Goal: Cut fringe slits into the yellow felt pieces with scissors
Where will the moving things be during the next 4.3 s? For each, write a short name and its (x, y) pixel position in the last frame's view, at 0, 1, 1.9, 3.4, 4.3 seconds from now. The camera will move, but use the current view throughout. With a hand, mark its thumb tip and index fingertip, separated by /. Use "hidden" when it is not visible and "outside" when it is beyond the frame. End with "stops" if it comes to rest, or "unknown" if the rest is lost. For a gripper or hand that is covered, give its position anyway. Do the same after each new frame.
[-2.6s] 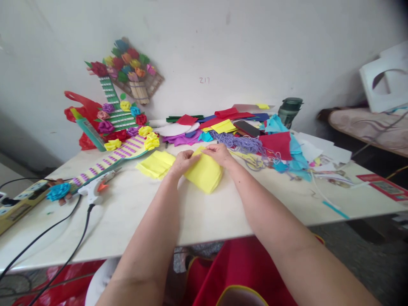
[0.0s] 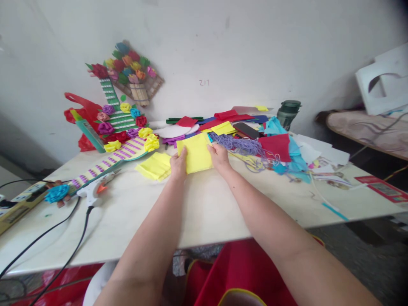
folded yellow felt piece: (196, 153) (194, 159) (196, 158) (197, 158) (202, 159)
left hand: (186, 148)/(189, 150) (185, 154)/(186, 153) (193, 156)/(194, 153) (197, 153)/(194, 153) unknown
right hand: (208, 146)/(213, 154) (205, 150)/(206, 156) (206, 150)/(207, 157) (201, 151)/(203, 157) (207, 147)/(210, 152)

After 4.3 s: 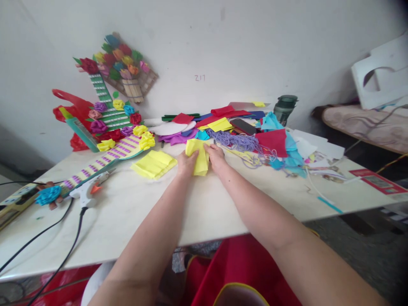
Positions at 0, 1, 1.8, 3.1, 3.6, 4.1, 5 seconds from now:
folded yellow felt piece: (198, 156) (189, 152) (189, 151) (184, 150) (183, 149) (181, 149) (186, 152)
black-handled scissors: (218, 150) (218, 150) (218, 150) (214, 150) (214, 151) (214, 152) (202, 148)
right hand: (204, 144)/(206, 149) (194, 150)/(197, 157) (189, 161)/(195, 161) (213, 154)/(217, 152) unknown

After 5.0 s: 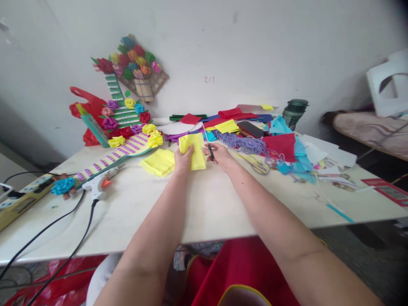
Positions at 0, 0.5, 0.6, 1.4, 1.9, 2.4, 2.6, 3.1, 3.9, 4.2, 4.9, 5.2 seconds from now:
folded yellow felt piece: (194, 151) (196, 151) (196, 151) (192, 150) (191, 149) (192, 150) (194, 151) (203, 156) (175, 147) (172, 148) stops
black-handled scissors: (210, 149) (213, 146) (213, 146) (209, 151) (210, 151) (210, 152) (214, 149) (219, 145) (201, 159) (199, 160) stops
left hand: (194, 146)/(191, 145) (196, 146)/(193, 145) (196, 145)/(193, 144) (190, 144)/(188, 145) (190, 144)/(187, 144) (191, 145)/(188, 145) (194, 146)/(191, 145) (204, 150)/(201, 149) (172, 142)/(170, 141) (168, 143)/(166, 142) (164, 144)/(162, 144) (164, 144)/(162, 145)
right hand: (201, 149)/(205, 146) (202, 148)/(208, 143) (203, 149)/(207, 144) (202, 157)/(203, 148) (202, 158)/(203, 149) (205, 159)/(204, 151) (207, 154)/(208, 148) (210, 147)/(215, 142) (201, 154)/(195, 161) (199, 157)/(195, 165) (198, 161)/(194, 168) (197, 162)/(194, 167)

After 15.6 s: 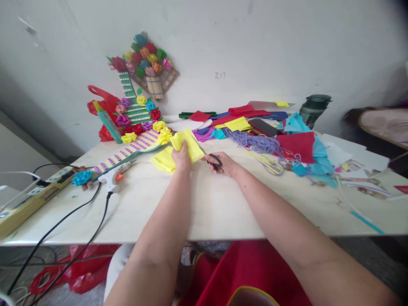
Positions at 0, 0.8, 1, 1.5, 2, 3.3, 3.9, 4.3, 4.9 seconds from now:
left hand: (186, 139)/(182, 139) (185, 139)/(182, 140) (185, 139)/(182, 140) (187, 141)/(185, 140) (189, 141)/(187, 141) (192, 141)/(189, 141) (192, 141)/(190, 141) (191, 141)/(189, 141) (195, 141)/(193, 142)

